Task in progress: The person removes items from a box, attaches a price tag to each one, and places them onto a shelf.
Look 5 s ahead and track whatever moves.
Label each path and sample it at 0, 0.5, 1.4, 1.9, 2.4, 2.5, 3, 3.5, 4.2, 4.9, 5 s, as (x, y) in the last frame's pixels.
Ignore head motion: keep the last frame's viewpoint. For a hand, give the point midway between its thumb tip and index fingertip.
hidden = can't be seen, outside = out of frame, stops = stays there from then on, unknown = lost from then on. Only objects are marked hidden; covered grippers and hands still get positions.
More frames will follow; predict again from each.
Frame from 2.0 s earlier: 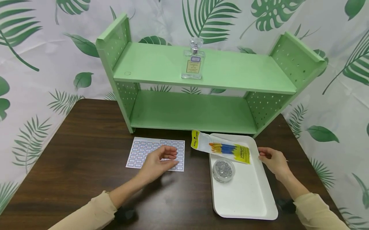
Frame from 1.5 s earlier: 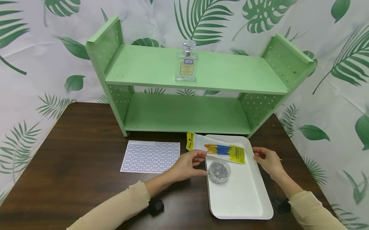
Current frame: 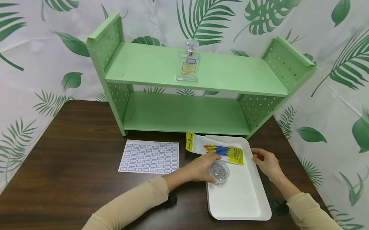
clear round jar of metal pins: (219, 172) (218, 172) (218, 166) (181, 165) (157, 180) (157, 181) (155, 184) stops
left hand: (220, 169) (220, 169) (219, 163) (181, 164) (158, 179) (158, 180) (157, 183) (156, 184) (156, 184) (151, 169) (142, 157)

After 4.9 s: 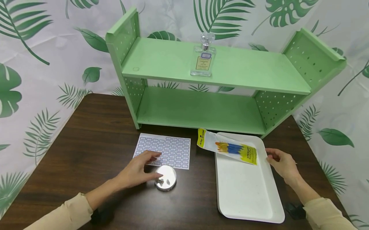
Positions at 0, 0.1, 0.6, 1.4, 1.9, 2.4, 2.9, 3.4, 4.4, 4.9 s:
left hand: (162, 163) (154, 151) (143, 138) (144, 139) (143, 139) (143, 141) (143, 141) (142, 140) (141, 132) (147, 131)
right hand: (269, 154) (268, 155) (268, 155) (268, 155) (269, 143) (198, 139) (193, 142) (190, 143) (197, 126) (178, 132)

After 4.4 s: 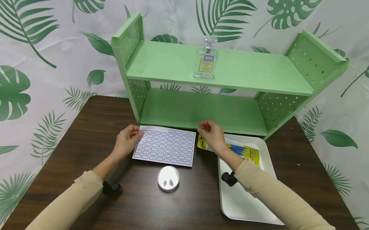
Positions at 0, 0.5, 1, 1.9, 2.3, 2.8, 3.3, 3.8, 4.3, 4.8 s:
sheet of blue-bordered price labels: (165, 146) (169, 148) (170, 149) (171, 149) (172, 150) (173, 149) (173, 148) (173, 149) (174, 151) (176, 152)
left hand: (144, 133) (150, 132) (152, 133) (154, 133) (155, 132) (155, 131) (156, 131) (156, 131) (158, 130) (159, 131)
right hand: (200, 128) (181, 133) (180, 134) (181, 134) (182, 133) (183, 133) (183, 132) (181, 132) (184, 134) (185, 136)

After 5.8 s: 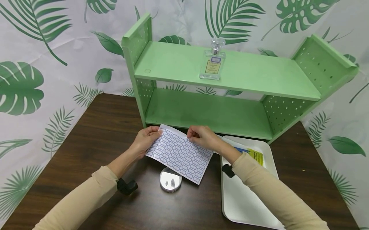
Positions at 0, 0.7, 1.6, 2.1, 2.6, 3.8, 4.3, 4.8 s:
sheet of blue-bordered price labels: (179, 153) (179, 154) (178, 151) (179, 152) (179, 151) (171, 152) stops
small blue-bordered price sticker: hidden (188, 139) (186, 137) (186, 137) (186, 136) (191, 145) (189, 153) (189, 154)
left hand: (164, 132) (163, 132) (162, 131) (162, 131) (163, 131) (153, 136) (184, 151) (188, 156)
right hand: (190, 139) (191, 139) (190, 136) (190, 137) (191, 137) (194, 144) (193, 153) (192, 155)

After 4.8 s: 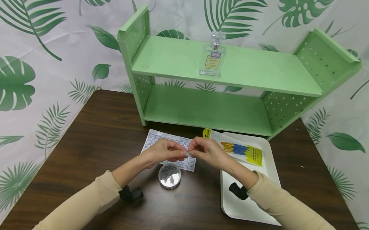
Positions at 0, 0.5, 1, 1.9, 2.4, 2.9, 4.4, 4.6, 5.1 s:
small blue-bordered price sticker: (188, 152) (188, 153) (188, 154) (187, 158) (187, 159) (188, 158) (170, 179) (167, 185) (167, 186)
left hand: (187, 153) (187, 155) (187, 156) (188, 160) (188, 161) (187, 159) (167, 178) (164, 185) (165, 186)
right hand: (192, 152) (191, 153) (191, 154) (190, 157) (190, 158) (192, 157) (176, 181) (174, 186) (174, 186)

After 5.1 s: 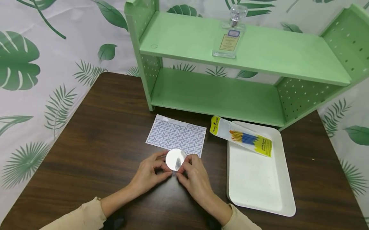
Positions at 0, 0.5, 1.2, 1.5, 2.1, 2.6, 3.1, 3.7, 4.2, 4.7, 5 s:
clear round jar of metal pins: (176, 161) (180, 156) (181, 153) (182, 153) (182, 153) (182, 153) (182, 154) (182, 157) (194, 152) (269, 100) (308, 66)
small blue-bordered price sticker: (174, 174) (178, 168) (180, 164) (180, 165) (178, 163) hidden hidden hidden hidden (264, 111) (305, 73)
left hand: (172, 174) (176, 168) (177, 165) (177, 164) (173, 160) (151, 110) (146, 87) stops
right hand: (181, 174) (185, 169) (187, 165) (187, 163) (187, 152) (186, 152) (186, 153) (185, 156) (198, 152) (276, 102) (318, 67)

